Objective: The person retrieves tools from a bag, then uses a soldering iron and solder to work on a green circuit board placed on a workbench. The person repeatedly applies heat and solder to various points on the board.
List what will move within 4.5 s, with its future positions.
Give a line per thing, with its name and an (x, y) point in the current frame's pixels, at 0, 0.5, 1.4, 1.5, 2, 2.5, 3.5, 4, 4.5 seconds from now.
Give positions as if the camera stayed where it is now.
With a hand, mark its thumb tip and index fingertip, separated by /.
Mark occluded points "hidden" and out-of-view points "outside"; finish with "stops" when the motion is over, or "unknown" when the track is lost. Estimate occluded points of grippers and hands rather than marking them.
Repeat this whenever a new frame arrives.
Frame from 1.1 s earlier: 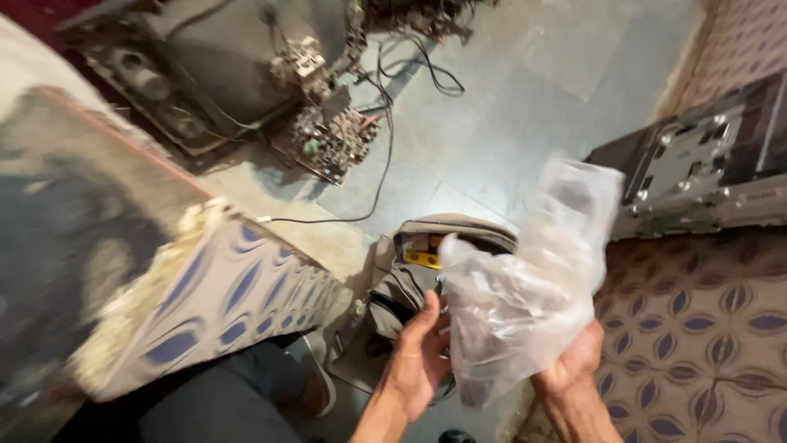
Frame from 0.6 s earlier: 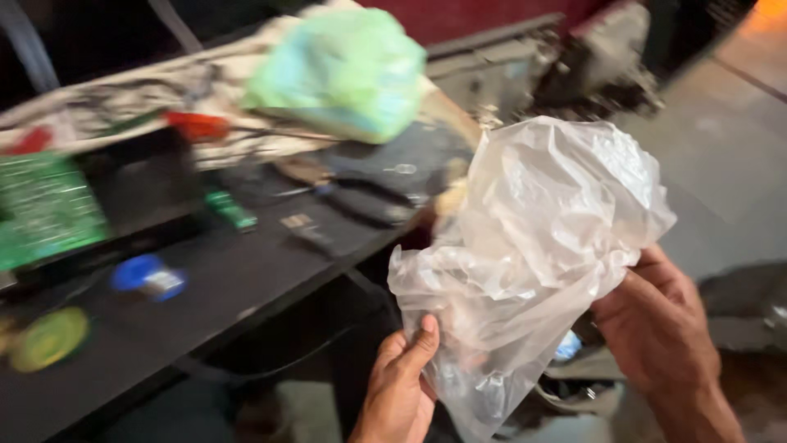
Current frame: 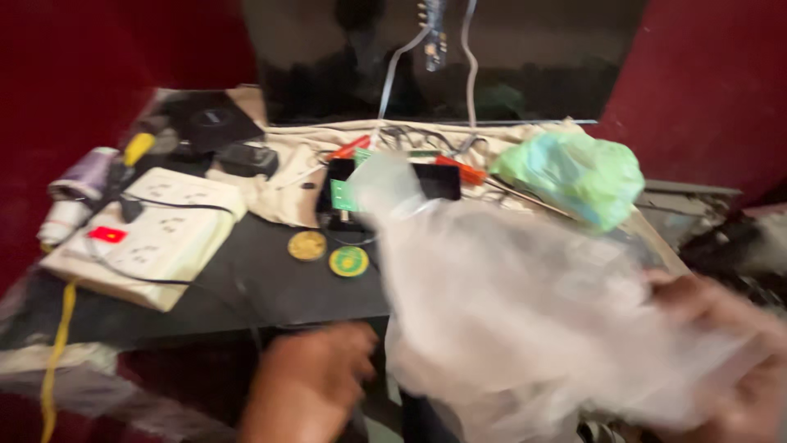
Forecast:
large translucent plastic bag: (523, 314) (383, 351) (436, 300) (413, 324) (418, 321) (420, 327) (430, 337) (419, 327) (585, 355)
small crumpled plastic packet: hidden hidden hidden hidden hidden hidden (475, 294) (512, 304) (776, 283)
left hand: (362, 353)/(376, 338) (324, 354)/(334, 312) (354, 351)/(358, 293) (352, 348)/(356, 292) (361, 348)/(363, 298) (373, 359)/(383, 315) (413, 367)/(425, 278) (348, 369)/(373, 318) (475, 309)/(475, 258)
right hand: (693, 370)/(643, 337) (433, 324)/(437, 330) (416, 347)/(409, 350) (389, 345)/(384, 350) (431, 314)/(418, 310) (457, 317)/(443, 318) (448, 336)/(448, 286) (503, 332)/(486, 240) (619, 289)/(615, 273)

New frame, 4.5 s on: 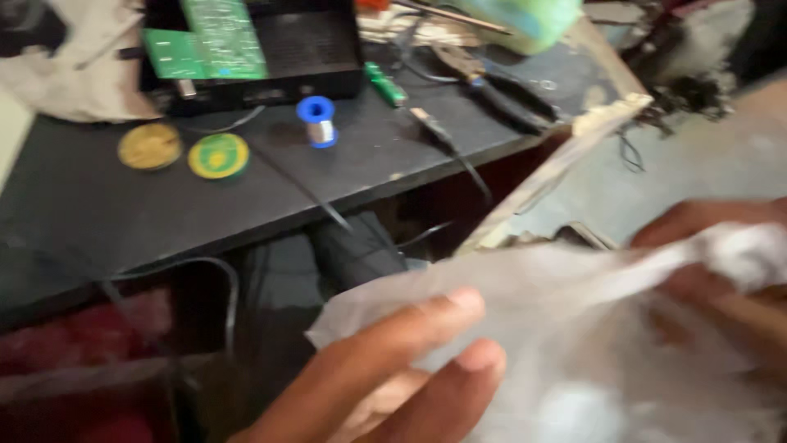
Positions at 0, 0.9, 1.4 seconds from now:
large translucent plastic bag: (553, 345) (616, 255) hidden
small crumpled plastic packet: (744, 255) (681, 244) outside
left hand: (443, 374)/(436, 297) (434, 270)/(391, 166) (243, 28)/outside
right hand: (584, 270)/(578, 252) (660, 224)/(638, 225) outside

